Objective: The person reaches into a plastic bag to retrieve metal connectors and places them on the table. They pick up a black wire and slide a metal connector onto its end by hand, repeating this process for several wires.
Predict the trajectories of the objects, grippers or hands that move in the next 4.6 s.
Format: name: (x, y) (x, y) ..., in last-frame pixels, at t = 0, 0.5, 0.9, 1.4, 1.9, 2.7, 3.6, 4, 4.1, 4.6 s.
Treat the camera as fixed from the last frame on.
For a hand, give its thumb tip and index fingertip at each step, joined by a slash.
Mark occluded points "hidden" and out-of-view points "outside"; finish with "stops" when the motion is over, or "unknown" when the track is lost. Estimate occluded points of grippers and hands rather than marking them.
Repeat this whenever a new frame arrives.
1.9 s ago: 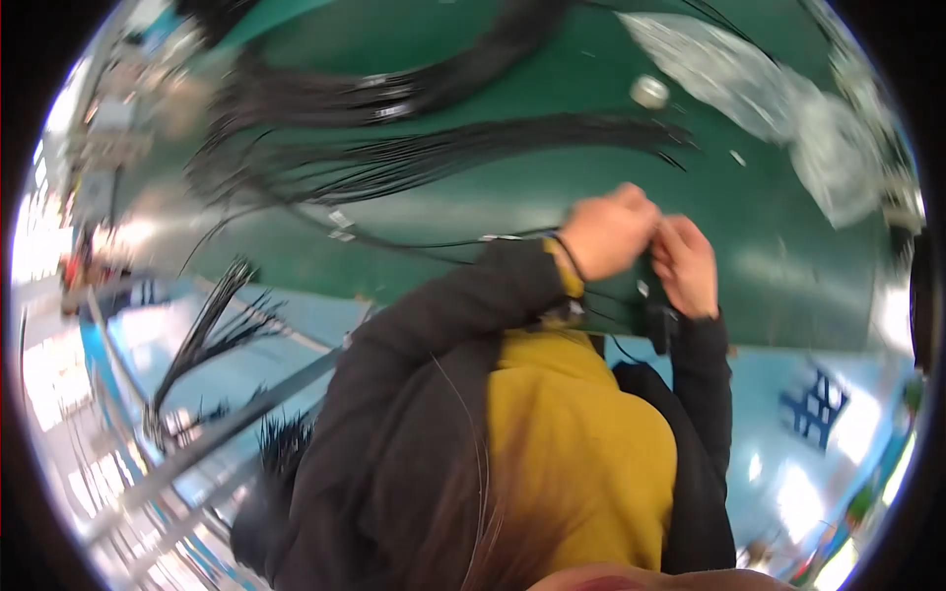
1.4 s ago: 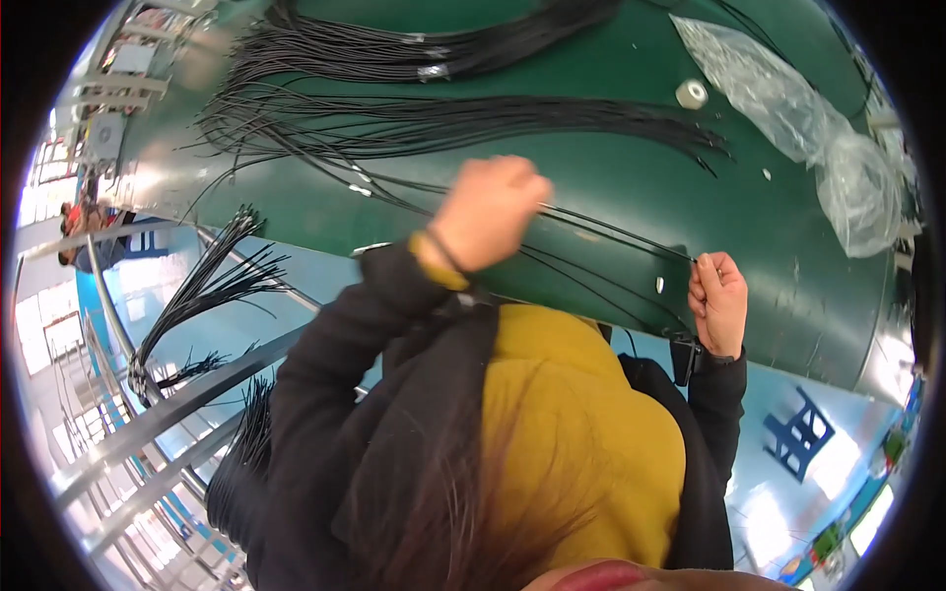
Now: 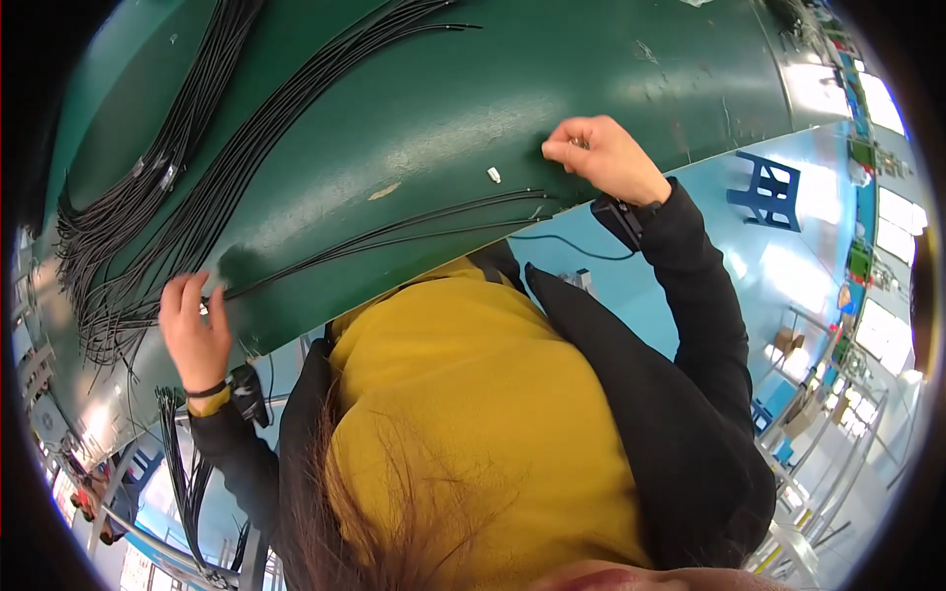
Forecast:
handful of metal connectors: (578, 145) (552, 156) (529, 166) (500, 180) (496, 180) (500, 163) (529, 90) (539, 99) (540, 99) (557, 103)
pair of black wires: (333, 251) (291, 268) (291, 268) (286, 256) (276, 275) (314, 262) hidden hidden hidden hidden
pair of black wires: hidden hidden hidden hidden hidden (237, 205) (291, 169) (289, 199) (288, 203) (295, 204)
left hand: (209, 287)/(203, 273) (411, 222)/(402, 220) (403, 211)/(397, 217) (370, 214)/(365, 205) (217, 302)/(211, 295) (247, 219)/(246, 211) (450, 57)/(445, 52) (461, 72)/(458, 68) (464, 71)/(457, 69) (477, 85)/(471, 82)
right hand: (547, 152)/(552, 156) (497, 175)/(513, 164) (512, 148)/(525, 141) (486, 182)/(488, 177) (484, 185)/(486, 182) (489, 150)/(496, 155) (518, 56)/(509, 64) (514, 63)/(496, 64) (516, 64)/(500, 63) (529, 67)/(513, 77)

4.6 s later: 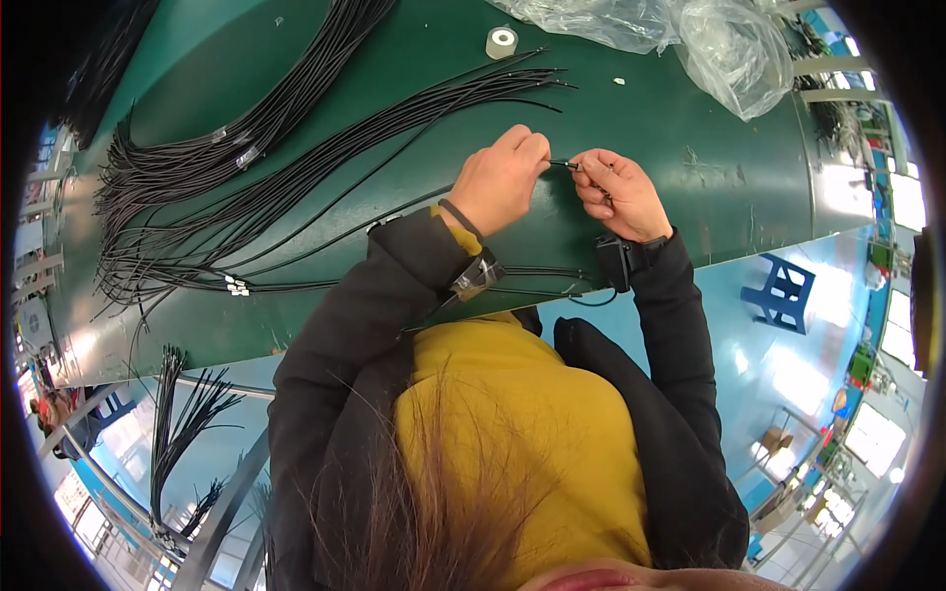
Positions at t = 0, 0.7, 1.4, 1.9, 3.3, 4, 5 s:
handful of metal connectors: (603, 194) (589, 191) (585, 195) (583, 201) hidden (582, 182) (589, 178)
pair of black wires: (362, 226) (367, 228) (373, 226) (368, 229) (331, 267) hidden hidden
pair of black wires: hidden hidden hidden hidden (321, 213) (365, 165) (340, 238)
left hand: (540, 164)/(536, 160) (545, 163)/(550, 155) (545, 166)/(549, 159) (553, 173)/(554, 167) (295, 223)/(289, 216) (460, 113)/(451, 104) (531, 175)/(536, 170)
right hand: (587, 157)/(572, 162) (591, 153)/(568, 152) (584, 145)/(559, 166) (570, 158)/(562, 185) (618, 208)/(614, 217) (575, 153)/(560, 151) (565, 174)/(558, 170)

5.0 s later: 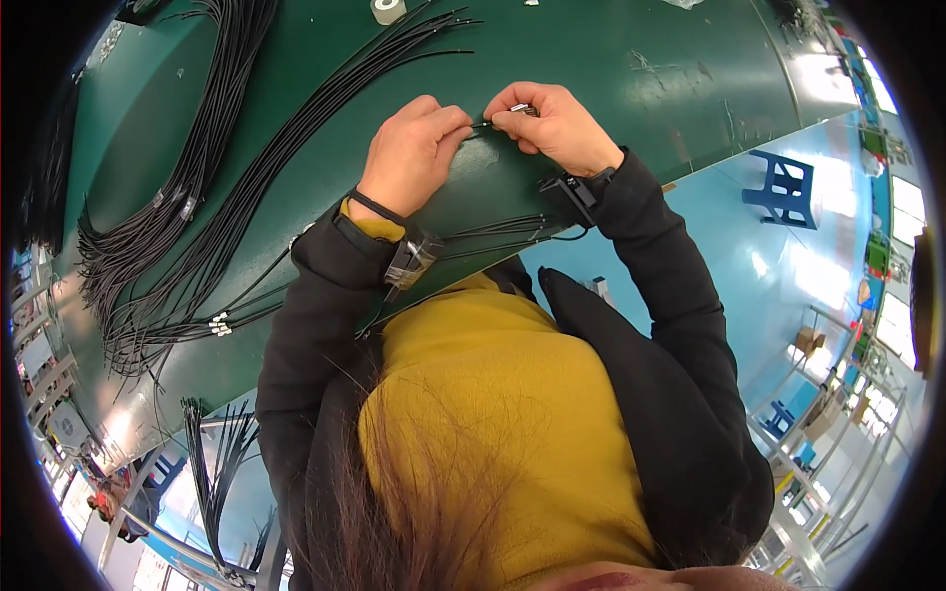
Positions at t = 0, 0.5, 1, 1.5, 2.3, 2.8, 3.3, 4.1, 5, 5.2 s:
handful of metal connectors: (526, 112) (522, 130) (517, 130) (505, 139) (549, 145) (570, 163) (601, 164) (507, 146) (533, 116) (535, 115)
pair of black wires: (288, 253) (291, 259) (293, 255) (308, 244) (298, 230) (336, 236) (300, 272) hidden hidden hidden
pair of black wires: hidden hidden hidden hidden hidden hidden hidden (248, 220) (284, 267) (284, 267)
left hand: (460, 128)/(463, 121) (450, 116)/(449, 113) (459, 122)/(458, 119) (467, 131)/(471, 119) (411, 152)/(413, 145) (214, 303)/(213, 298) (231, 257)/(228, 248) (334, 122)/(320, 119) (448, 117)/(451, 106) (449, 118)/(452, 106)
right hand: (498, 115)/(490, 113) (509, 95)/(493, 101) (507, 88)/(498, 100) (493, 98)/(486, 111) (522, 110)/(521, 117) (552, 163)/(553, 171) (577, 160)/(575, 165) (480, 118)/(479, 128) (521, 78)/(514, 83) (520, 77)/(515, 82)

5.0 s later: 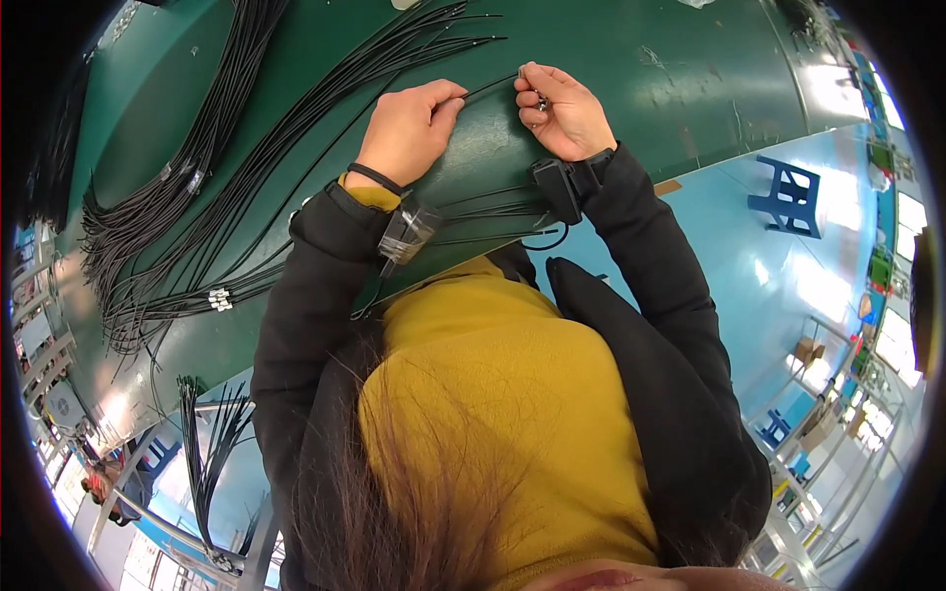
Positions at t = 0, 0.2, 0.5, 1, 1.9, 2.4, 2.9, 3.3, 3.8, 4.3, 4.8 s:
handful of metal connectors: (542, 103) (544, 103) (547, 113) (521, 110) (525, 128) (574, 122) (575, 149) (590, 155) (516, 105) (529, 102) (530, 108)
pair of black wires: (288, 244) (288, 244) (287, 242) (300, 246) (310, 242) (317, 226) (326, 233) (357, 231) hidden hidden hidden
pair of black wires: hidden hidden hidden hidden hidden hidden hidden (281, 207) (311, 199) (293, 232) (296, 239)
left hand: (459, 100)/(462, 90) (459, 101)/(463, 90) (449, 105)/(452, 94) (470, 91)/(473, 83) (501, 104)/(498, 98) (361, 193)/(360, 187) (219, 286)/(215, 279) (235, 259)/(227, 252) (412, 103)/(403, 93) (467, 92)/(466, 78) (471, 102)/(468, 99)
right hand: (532, 66)/(524, 71) (531, 65)/(525, 70) (518, 72)/(519, 82) (510, 75)/(498, 86) (503, 86)/(500, 100) (543, 120)/(551, 131) (544, 151)/(560, 156) (565, 151)/(565, 155) (506, 76)/(493, 85) (520, 72)/(505, 77) (516, 77)/(506, 81)

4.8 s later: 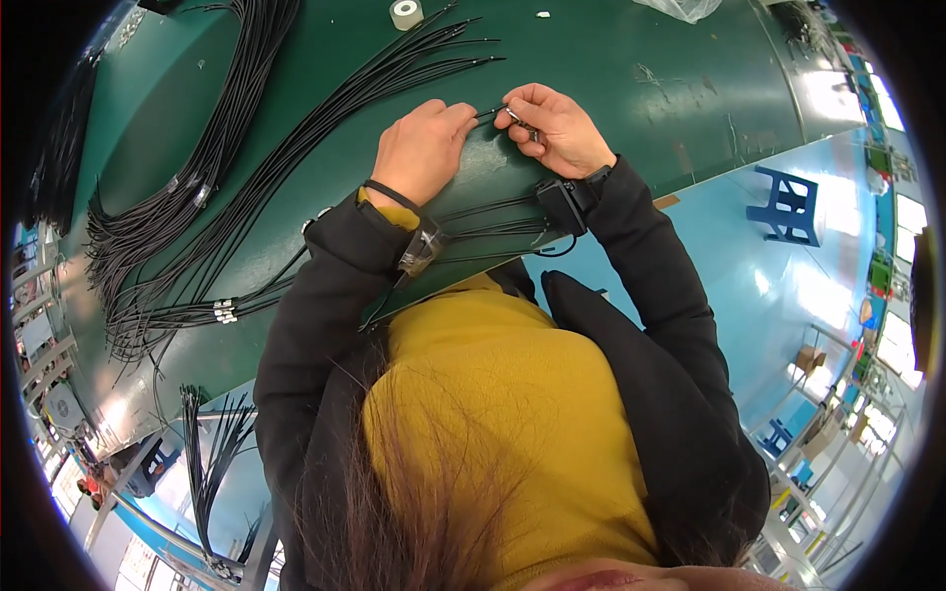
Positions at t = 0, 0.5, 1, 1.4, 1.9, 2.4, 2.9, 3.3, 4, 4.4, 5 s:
handful of metal connectors: (528, 129) (542, 138) (542, 133) (518, 141) (548, 126) (541, 138) (577, 146) (578, 160) (541, 136) (520, 124) (547, 129)
pair of black wires: (300, 256) (301, 257) (302, 255) (310, 252) (310, 248) (317, 248) (330, 210) (303, 243) (367, 241) hidden hidden
pair of black wires: hidden hidden hidden hidden hidden hidden hidden hidden (295, 164) (295, 233) (302, 236)
right hand: (514, 98)/(504, 102) (515, 111)/(503, 112) (525, 96)/(514, 101) (504, 111)/(493, 120) (516, 119)/(513, 113) (507, 121)/(504, 129) (549, 136)/(551, 143) (550, 160)/(558, 168) (488, 128)/(490, 139) (489, 93)/(485, 102) (524, 96)/(515, 99)

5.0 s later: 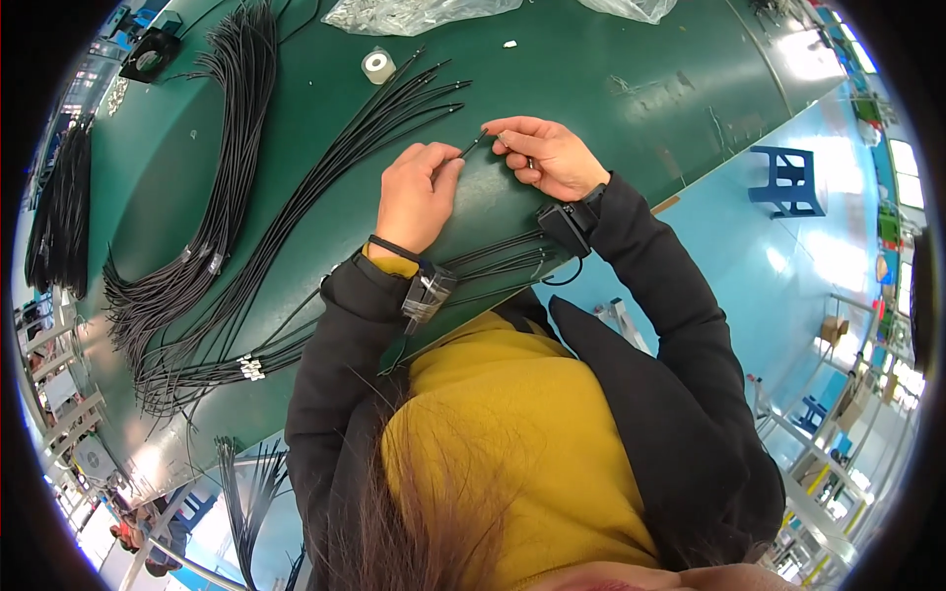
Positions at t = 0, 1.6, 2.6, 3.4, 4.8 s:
pair of black wires: (315, 295) (333, 278) (347, 272) (314, 286) (394, 270)
left hand: (458, 165)/(456, 158) (472, 173)/(474, 166) (487, 170)/(482, 162) (261, 327)/(258, 324) (362, 164)/(358, 145)
right hand: (503, 132)/(495, 137) (508, 145)/(494, 145) (505, 150)/(503, 159) (543, 167)/(549, 177) (488, 162)/(489, 164)

